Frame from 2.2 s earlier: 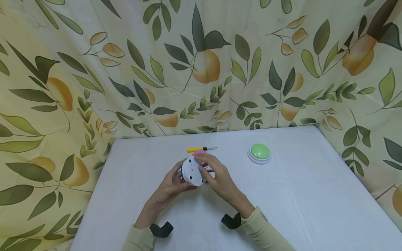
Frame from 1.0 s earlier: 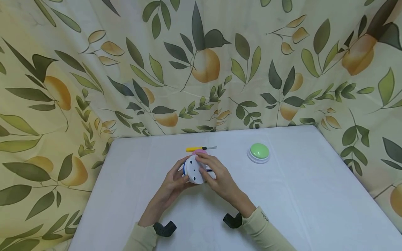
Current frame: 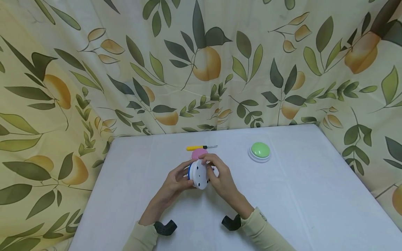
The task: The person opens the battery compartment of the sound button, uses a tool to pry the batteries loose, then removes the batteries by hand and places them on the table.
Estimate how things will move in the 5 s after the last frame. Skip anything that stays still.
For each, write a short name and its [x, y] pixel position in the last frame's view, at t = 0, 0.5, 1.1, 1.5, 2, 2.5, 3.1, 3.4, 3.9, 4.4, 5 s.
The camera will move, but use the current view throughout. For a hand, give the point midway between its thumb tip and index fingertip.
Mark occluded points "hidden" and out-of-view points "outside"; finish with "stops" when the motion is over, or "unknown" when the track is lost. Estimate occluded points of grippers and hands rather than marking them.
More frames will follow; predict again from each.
blue and white sound button: [198, 174] [198, 173] [200, 172] [200, 173] [199, 173] [198, 175] [195, 175] [194, 175] [192, 174] [174, 166] [157, 160]
white battery cover: [202, 167] [202, 166] hidden hidden hidden hidden hidden hidden [202, 173] [199, 174] [180, 181]
left hand: [202, 169] [204, 171] [207, 173] [209, 174] [208, 176] [208, 179] [204, 179] [203, 178] [199, 177] [183, 166] [164, 160]
right hand: [211, 164] [211, 164] [213, 162] [214, 165] [212, 165] [212, 167] [211, 168] [210, 167] [210, 166] [209, 171] [189, 180]

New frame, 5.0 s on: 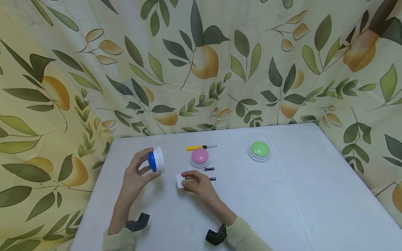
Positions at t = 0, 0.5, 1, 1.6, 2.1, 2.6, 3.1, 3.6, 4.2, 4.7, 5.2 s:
blue and white sound button: [156, 160] [152, 159] [151, 158] [149, 158] [150, 159] [151, 159] [150, 160] [151, 160] [151, 157] [156, 156] [168, 159]
white battery cover: [180, 181] [169, 181] [168, 177] [170, 181] [174, 180] stops
yellow-handled screwdriver: [200, 147] [200, 147] [200, 147] [200, 147] [200, 147] [200, 147] [200, 147] [200, 147] [204, 147] [199, 142] [193, 135]
dark purple battery: hidden hidden hidden hidden hidden hidden hidden hidden hidden [158, 149] [168, 150]
right hand: [189, 180] [177, 179] [176, 175] [179, 178] [183, 178] [182, 178] [183, 161] [190, 149] [191, 146] [196, 140] [199, 135]

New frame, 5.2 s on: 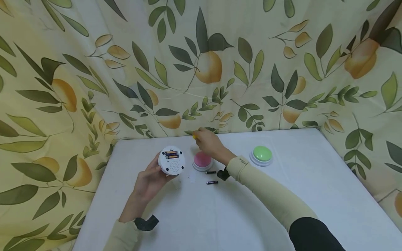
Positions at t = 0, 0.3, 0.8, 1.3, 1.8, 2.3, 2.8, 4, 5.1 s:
blue and white sound button: [171, 161] [176, 163] [183, 166] [186, 168] [189, 166] [187, 165] [190, 166] [190, 165] [184, 162]
yellow-handled screwdriver: [196, 138] [206, 140] [213, 145] [220, 146] [223, 146] [217, 148] stops
dark purple battery: [171, 153] [176, 155] [183, 159] [185, 160] [188, 159] [186, 158] [189, 159] [188, 159] [182, 155]
left hand: [173, 157] [177, 159] [185, 162] [187, 164] [191, 162] [189, 160] [191, 162] [191, 161] [186, 159]
right hand: [202, 138] [206, 135] [220, 134] [236, 138] [243, 139] [236, 142] stops

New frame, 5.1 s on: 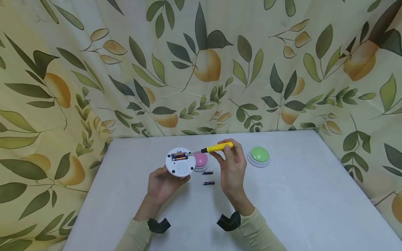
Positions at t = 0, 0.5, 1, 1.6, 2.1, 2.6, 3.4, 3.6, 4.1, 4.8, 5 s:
blue and white sound button: [180, 162] [180, 162] [179, 162] [181, 163] [188, 167] [197, 173] [202, 176] [204, 178] [203, 179] [207, 184] [208, 186]
yellow-handled screwdriver: [212, 149] [212, 149] [210, 150] [214, 147] [211, 143] [202, 141] [201, 144] [201, 145] [201, 144] [201, 148] [200, 149]
dark purple battery: [179, 155] [179, 155] [178, 155] [180, 156] [188, 160] [199, 166] [205, 168] [207, 170] [208, 174] [213, 180] [214, 181]
left hand: [182, 159] [182, 160] [182, 160] [183, 161] [190, 165] [198, 168] [204, 170] [205, 170] [207, 171] [211, 174] [212, 175]
right hand: [232, 143] [232, 143] [230, 145] [234, 141] [227, 132] [211, 127] [207, 131] [205, 132] [205, 133] [202, 136] [202, 138]

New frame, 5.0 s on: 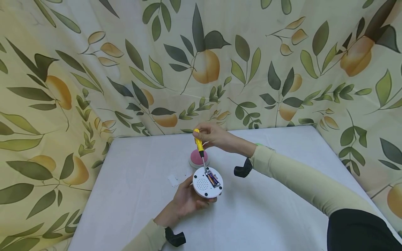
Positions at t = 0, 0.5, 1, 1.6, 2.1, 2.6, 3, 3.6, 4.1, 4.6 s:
blue and white sound button: [208, 183] [208, 185] [209, 187] [210, 187] [208, 189] [206, 192] [204, 193] [204, 194] [204, 189] [199, 180]
yellow-handled screwdriver: [200, 147] [196, 151] [195, 155] [196, 152] [197, 152] [207, 156] [215, 159] [221, 165] [223, 166] [217, 165]
dark purple battery: [214, 178] [214, 182] [216, 184] [216, 184] [215, 186] [212, 189] [210, 190] [210, 189] [209, 184] [202, 174]
left hand: [212, 173] [212, 175] [214, 175] [214, 174] [212, 177] [210, 181] [209, 181] [208, 182] [207, 178] [202, 173]
right hand: [201, 136] [201, 142] [201, 144] [202, 143] [205, 140] [213, 143] [220, 147] [224, 152] [225, 153] [224, 149]

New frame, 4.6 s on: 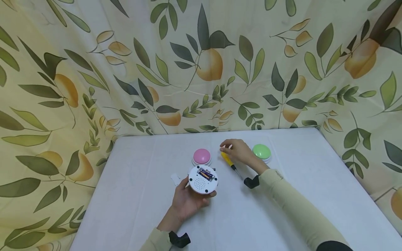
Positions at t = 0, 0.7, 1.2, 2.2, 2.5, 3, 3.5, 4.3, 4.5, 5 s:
blue and white sound button: [203, 179] [198, 176] [199, 177] [198, 176] [198, 175] [196, 173] [185, 172] [152, 173] [147, 173] [140, 176]
dark purple battery: [206, 173] [199, 168] [199, 169] [198, 168] [198, 167] [199, 165] [192, 164] [172, 160] [167, 163] [161, 168]
left hand: [206, 172] [201, 172] [202, 173] [201, 173] [201, 173] [198, 169] [187, 169] [153, 170] [148, 171] [141, 174]
right hand: [227, 149] [219, 157] [212, 167] [209, 169] [210, 169] [210, 166] [202, 166] [182, 161] [177, 163] [171, 168]

